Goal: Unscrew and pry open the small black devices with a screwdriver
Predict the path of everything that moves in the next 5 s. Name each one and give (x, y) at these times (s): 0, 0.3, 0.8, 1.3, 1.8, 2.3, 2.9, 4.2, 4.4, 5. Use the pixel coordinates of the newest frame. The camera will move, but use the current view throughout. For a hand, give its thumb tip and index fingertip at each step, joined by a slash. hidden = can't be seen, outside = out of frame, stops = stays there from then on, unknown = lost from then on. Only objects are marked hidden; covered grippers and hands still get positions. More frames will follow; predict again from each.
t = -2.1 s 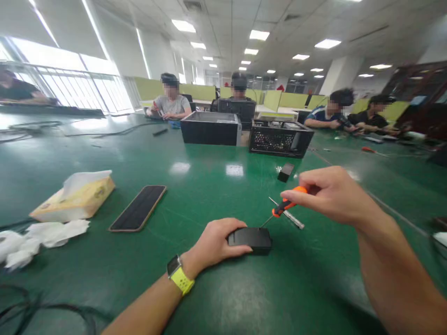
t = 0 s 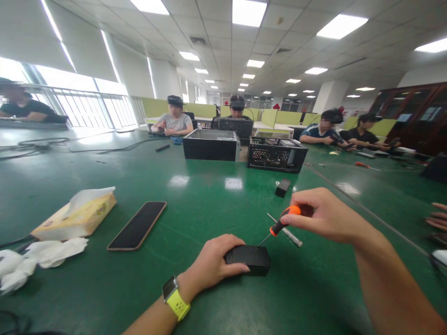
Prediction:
orange and black screwdriver: (279, 225) (280, 225) (280, 225) (279, 224) (280, 226) (282, 226) (282, 227) (278, 223) (277, 223) (267, 235)
right hand: (282, 219)/(296, 224) (280, 219)/(303, 224) (282, 219)/(297, 222) (286, 220)/(285, 217) (283, 221)/(298, 223) (288, 224)/(296, 224) (285, 221)/(305, 225) (277, 213)/(299, 221) (279, 215)/(280, 215) (269, 224)/(272, 227)

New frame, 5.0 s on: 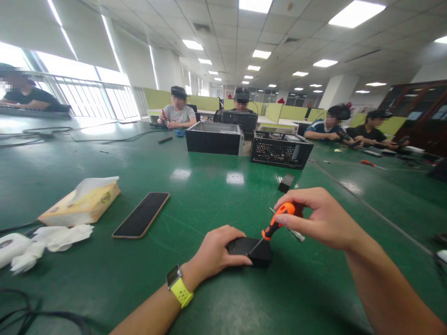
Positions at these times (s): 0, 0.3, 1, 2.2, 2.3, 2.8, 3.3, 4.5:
right hand: (275, 218)/(277, 221) (275, 217)/(276, 219) (270, 222)/(279, 223) (274, 226)/(273, 218) (278, 225)/(272, 215) (284, 223)/(274, 212) (279, 226)/(275, 216) (278, 220)/(275, 215)

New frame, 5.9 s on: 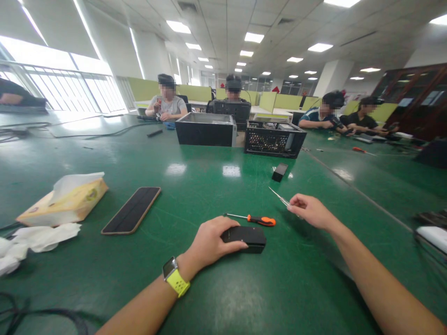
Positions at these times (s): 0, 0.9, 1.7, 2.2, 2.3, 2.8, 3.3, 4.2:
thin clear-handled screwdriver: (285, 202) (277, 239) (271, 228) (267, 235) (269, 234) (344, 190) (286, 170) (251, 228)
small black rectangular device: (244, 239) (243, 238) (243, 237) (244, 237) (245, 237) (325, 192) (317, 191) (317, 191)
small black rectangular device: (279, 172) (279, 172) (279, 172) (279, 172) (279, 172) (279, 172) (276, 174) (229, 235)
left hand: (246, 246)/(240, 230) (246, 245)/(242, 229) (246, 248)/(241, 228) (245, 252)/(240, 224) (245, 247)/(240, 223) (231, 222)/(231, 217) (230, 222)/(231, 217) (239, 245)/(235, 229)
right hand: (288, 209)/(290, 212) (280, 248)/(283, 245) (258, 237)/(254, 229) (255, 254)/(250, 232) (257, 252)/(252, 233) (324, 191)/(332, 193) (283, 175)/(287, 173) (249, 249)/(242, 232)

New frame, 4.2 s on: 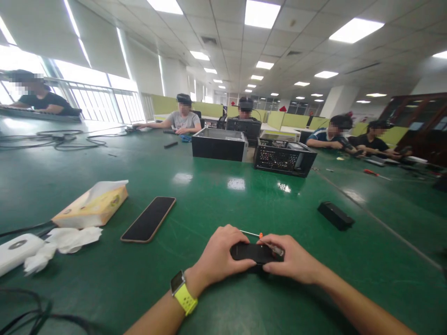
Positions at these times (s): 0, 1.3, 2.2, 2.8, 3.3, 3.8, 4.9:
orange and black screwdriver: (264, 236) (269, 238) (295, 230) (291, 225) (289, 228) (283, 227) (284, 229)
thin clear-handled screwdriver: (275, 248) (279, 229) stops
small black rectangular device: (253, 253) (260, 264) stops
left hand: (253, 264)/(249, 247) (252, 274)/(256, 253) (252, 273)/(255, 255) (252, 275)/(256, 255) stops
right hand: (264, 270)/(256, 251) (274, 244)/(275, 237) (302, 219)/(300, 222) (297, 224)/(294, 220) (297, 224)/(285, 214) (291, 222)/(283, 207) (294, 227)/(284, 213)

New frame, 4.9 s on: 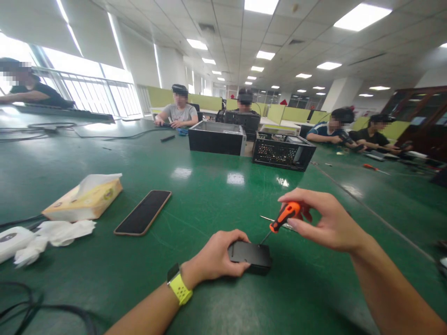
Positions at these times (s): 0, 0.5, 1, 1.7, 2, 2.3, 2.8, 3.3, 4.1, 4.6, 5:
orange and black screwdriver: (279, 222) (284, 229) (285, 228) (270, 236) (268, 236) (269, 241) (269, 239) (268, 236) (268, 235) (268, 232) (268, 237)
right hand: (289, 220)/(279, 205) (294, 231)/(284, 221) (295, 219)/(291, 214) (277, 234)/(278, 225) (277, 235)/(269, 220) (272, 242)/(278, 230) (272, 232)/(285, 225) (273, 232)/(283, 224) (274, 230)/(278, 220) (280, 224)/(275, 213) (280, 234)/(275, 221)

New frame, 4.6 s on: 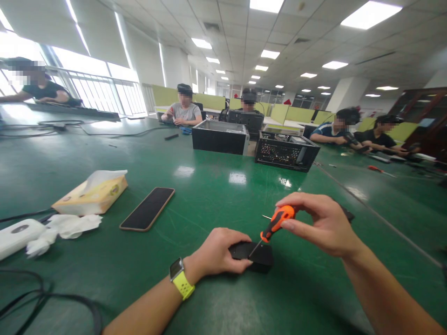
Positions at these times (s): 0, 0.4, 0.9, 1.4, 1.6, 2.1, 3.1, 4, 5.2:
orange and black screwdriver: (270, 231) (270, 235) (270, 234) (272, 236) (273, 238) (275, 236) (273, 234) (273, 196) (270, 206)
thin clear-handled screwdriver: (269, 218) (269, 218) (269, 218) (269, 218) (269, 218) (269, 218) (269, 218) (269, 218) (299, 240)
right hand: (283, 223)/(278, 211) (282, 233)/(277, 219) (285, 228)/(273, 214) (287, 231)/(277, 220) (282, 236)/(289, 224) (282, 226)/(282, 216) (283, 227)/(275, 210) (284, 188)/(280, 191) (304, 232)/(306, 237)

